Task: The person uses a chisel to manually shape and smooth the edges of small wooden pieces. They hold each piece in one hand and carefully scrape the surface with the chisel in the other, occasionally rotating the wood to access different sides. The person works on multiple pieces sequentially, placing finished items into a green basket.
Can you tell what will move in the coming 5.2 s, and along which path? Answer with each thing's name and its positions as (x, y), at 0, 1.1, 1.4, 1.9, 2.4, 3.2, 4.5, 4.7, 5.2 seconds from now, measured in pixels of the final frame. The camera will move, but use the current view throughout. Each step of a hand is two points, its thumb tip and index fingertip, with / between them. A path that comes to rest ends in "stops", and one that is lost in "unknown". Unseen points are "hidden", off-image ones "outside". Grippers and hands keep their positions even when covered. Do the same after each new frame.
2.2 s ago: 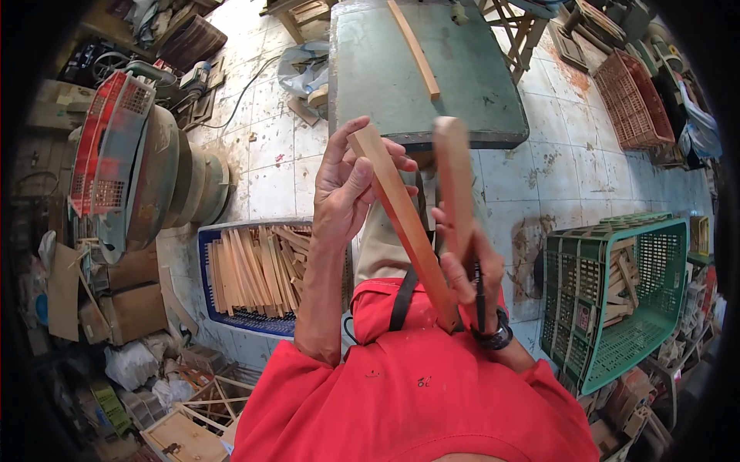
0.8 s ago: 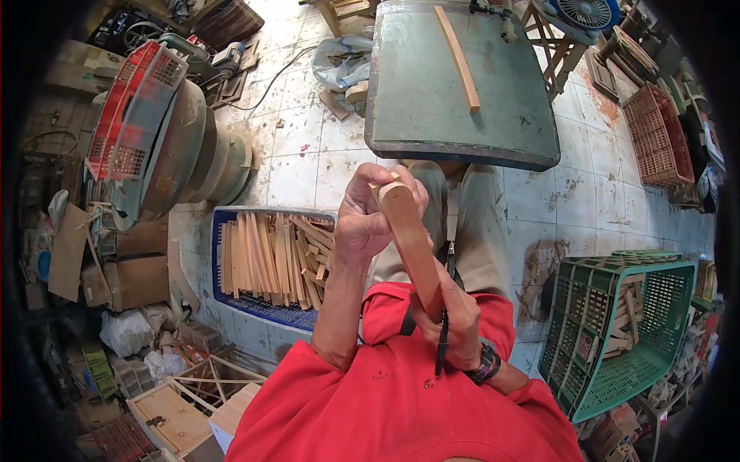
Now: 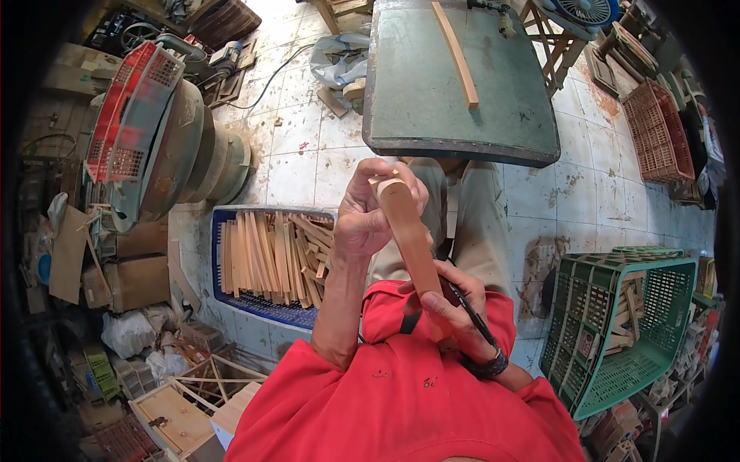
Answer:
long square-ended wooden stick: (409, 245) (423, 240) (427, 238) (441, 255) (443, 255) (442, 257) (440, 253) (439, 248) (434, 217)
short round-ended wooden piece with holes: (414, 246) (421, 234) (427, 228) (440, 231) (442, 234) (442, 235) (451, 236) (451, 230) (441, 213)
black pen: (472, 314) (475, 307) (475, 302) (555, 238) (548, 174) (547, 172) (480, 113) (547, 117) (454, 285)
left hand: (380, 217)/(383, 159) (416, 224)/(414, 166) (437, 204)/(430, 182) (454, 207)/(446, 189) (458, 207)/(451, 189) (459, 210)/(453, 188) (469, 196)/(452, 184) (468, 193)/(446, 183) (450, 178)/(444, 174)
right hand: (422, 294)/(413, 263) (428, 284)/(421, 256) (430, 277)/(425, 250) (535, 199)/(509, 151) (478, 165)/(464, 155) (475, 172)/(465, 162) (429, 151)/(455, 153) (476, 123)/(479, 133) (426, 251)/(452, 225)

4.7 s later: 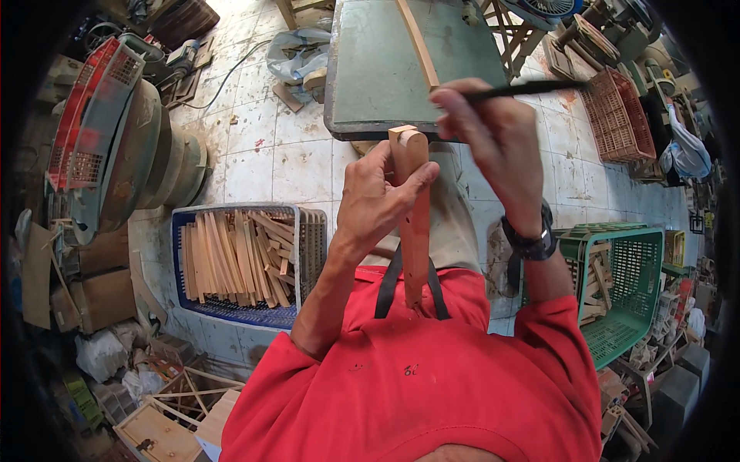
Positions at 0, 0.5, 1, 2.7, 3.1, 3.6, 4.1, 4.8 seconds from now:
long square-ended wooden stick: (408, 225) (400, 195) (616, 314) hidden hidden hidden hidden hidden
short round-ended wooden piece with holes: (419, 206) (407, 191) (625, 304) hidden hidden hidden (561, 260) (518, 138)
long wooden stick with a knot: (419, 40) (419, 40) (419, 40) (356, 135) (387, 142) (396, 146) (408, 141) (463, 132)
black pen: (511, 90) (425, 262) hidden hidden hidden hidden hidden (517, 231)
left hand: (434, 168)/(410, 161) (415, 155)/(408, 153) (440, 75)/(404, 51) (356, 145)/(349, 128) (384, 151)/(379, 135) (391, 155)/(387, 143) (395, 136)/(394, 125) (442, 134)/(457, 123)
right hand: (443, 97)/(444, 108) (394, 230)/(418, 202) (637, 295)/(631, 283) (589, 234)/(583, 235) (583, 236)/(579, 237) (563, 242)/(560, 242) (587, 245)/(586, 243) (498, 199)/(527, 172)

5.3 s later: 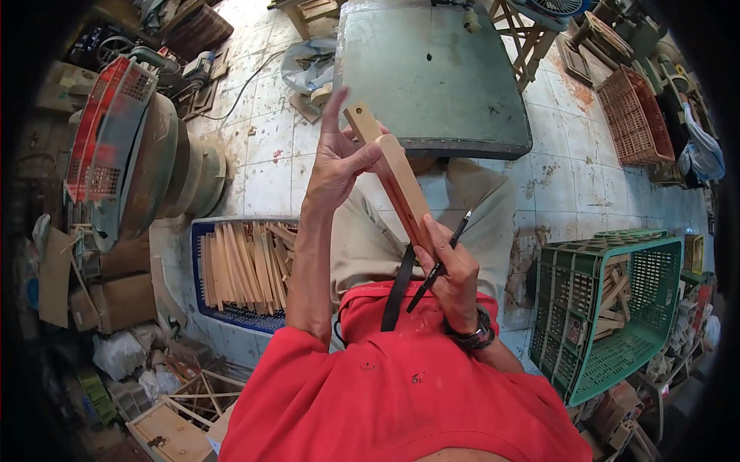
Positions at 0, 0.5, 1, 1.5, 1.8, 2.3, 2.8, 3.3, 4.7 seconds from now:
short round-ended wooden piece with holes: (408, 194) (414, 200) (418, 207) (417, 211) (419, 211) (423, 215) (405, 216) (410, 218) (429, 209)
long wooden stick with a knot: (388, 179) (402, 210) (412, 228) (410, 226) (412, 226) (411, 228) (400, 222) (405, 229) (425, 223)
black pen: (439, 262) (438, 264) (447, 271) (453, 259) (456, 261) (465, 267) (446, 278) (447, 276) (456, 278)
left hand: (377, 146)/(350, 93) (405, 177)/(392, 131) (411, 169)/(398, 133) (411, 170)/(400, 137) (412, 170)/(401, 135) (399, 185)/(395, 140) (374, 189)/(377, 129) (378, 183)/(384, 148) (430, 185)/(428, 167)
right hand: (420, 253)/(427, 214) (416, 252)/(430, 215) (427, 237)/(426, 210) (419, 248)/(409, 228) (424, 245)/(412, 229) (436, 261)/(413, 245) (414, 270)/(412, 240) (414, 266)/(413, 240) (425, 263)/(428, 234)

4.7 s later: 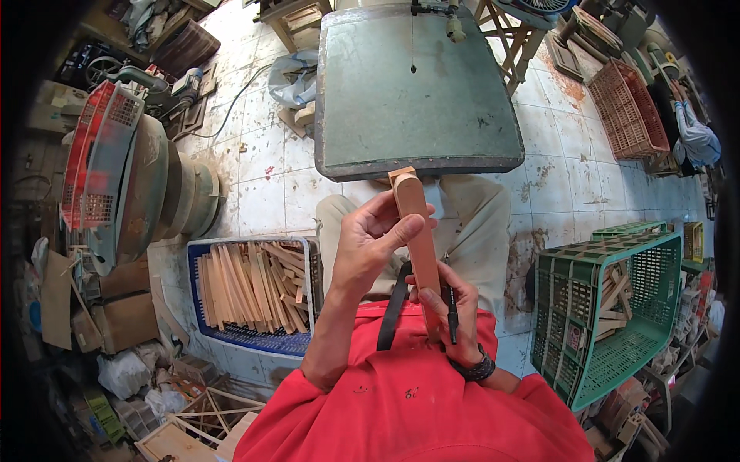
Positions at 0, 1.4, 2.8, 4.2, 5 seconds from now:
short round-ended wooden piece with holes: (420, 237) (429, 244) (442, 247) (444, 248) (507, 201)
long wooden stick with a knot: (416, 251) (431, 265) (428, 264) (431, 267) (478, 231)
black pen: (450, 303) (546, 203) (537, 141) (454, 101) (512, 256)
left hand: (419, 216)/(417, 192) (444, 233)/(429, 196) (458, 224)/(439, 202) (458, 226)/(441, 207) (517, 364)/(521, 353)
right hand: (418, 290)/(421, 259) (492, 188)/(485, 169) (454, 161)/(457, 157) (417, 157)/(440, 138) (496, 216)/(488, 193)

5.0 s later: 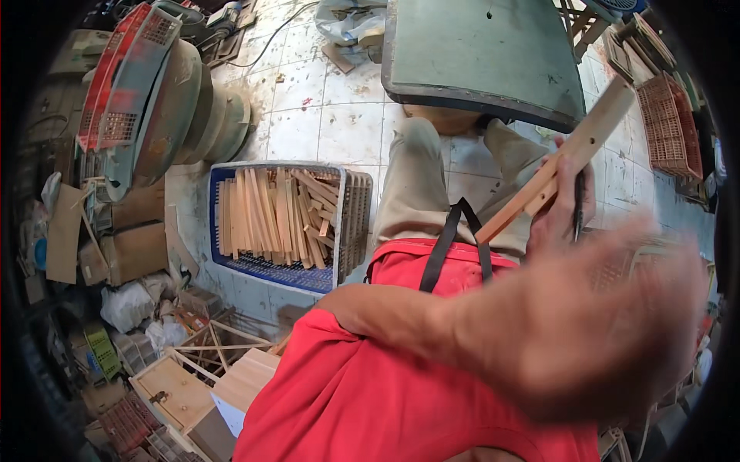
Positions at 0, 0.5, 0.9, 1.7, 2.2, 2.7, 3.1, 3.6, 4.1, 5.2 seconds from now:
short round-ended wooden piece with holes: (580, 150) (563, 126) (541, 134) (477, 146) (480, 163) (487, 146) (467, 109) (465, 113) (445, 160) (453, 150)
long wooden stick with a knot: (549, 173) (531, 147) (529, 131) (466, 174) (471, 181) (475, 168) (460, 147) (459, 148) (439, 168) (447, 171)
black pen: (578, 206) (559, 184) (569, 172) (499, 222) (507, 227) (522, 216) (538, 192) (527, 251) (510, 255) (511, 251)
left hand: (629, 280)/(676, 226) (500, 240)/(486, 172) (500, 236)/(507, 205) (464, 88)/(449, 55) (485, 117)/(471, 75) (487, 88)/(474, 49) (423, 22)/outside (421, 41)/outside (412, 104)/outside (417, 97)/(438, 10)
right hand: (570, 161)/(562, 139) (552, 138)/(546, 130) (547, 130)/(524, 118) (470, 195)/(477, 167) (468, 197)/(463, 183) (478, 182)/(470, 164) (496, 151)/(455, 130) (488, 189)/(476, 139) (462, 239)/(459, 178) (462, 233)/(459, 175)

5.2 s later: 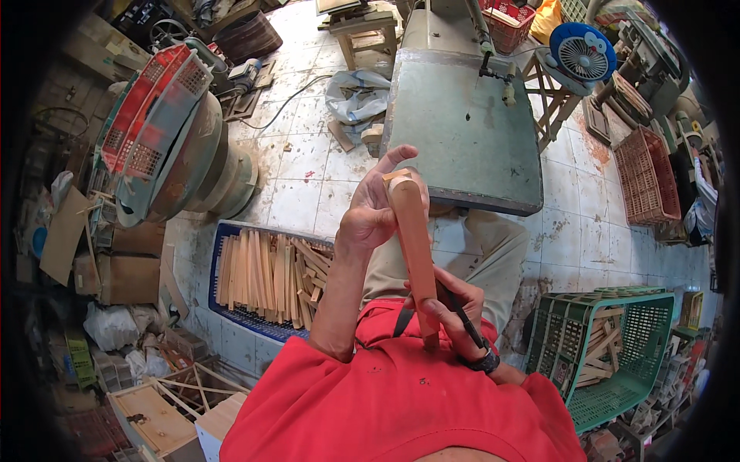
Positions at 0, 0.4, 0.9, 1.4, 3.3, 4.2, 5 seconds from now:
short round-ended wooden piece with holes: (416, 246) (421, 233) (427, 230) (430, 232) (409, 243) (414, 234) (445, 240)
long wooden stick with a knot: (412, 260) (419, 250) (429, 252) (417, 246) (409, 263) (407, 255) (425, 230)
black pen: (460, 314) (459, 303) (473, 287) (537, 174) (501, 206) hidden (454, 284)
left hand: (392, 217)/(415, 142) (433, 215)/(420, 181) (446, 215)/(434, 187) (447, 216)/(432, 187) (427, 223)/(424, 195) (432, 206)/(417, 186) (434, 187)/(429, 169)
right hand: (423, 302)/(424, 261) (425, 292)/(430, 255) (445, 283)/(454, 242) (476, 166)/(465, 158) (436, 188)/(437, 181) (401, 271)/(419, 245) (431, 268)/(444, 251)

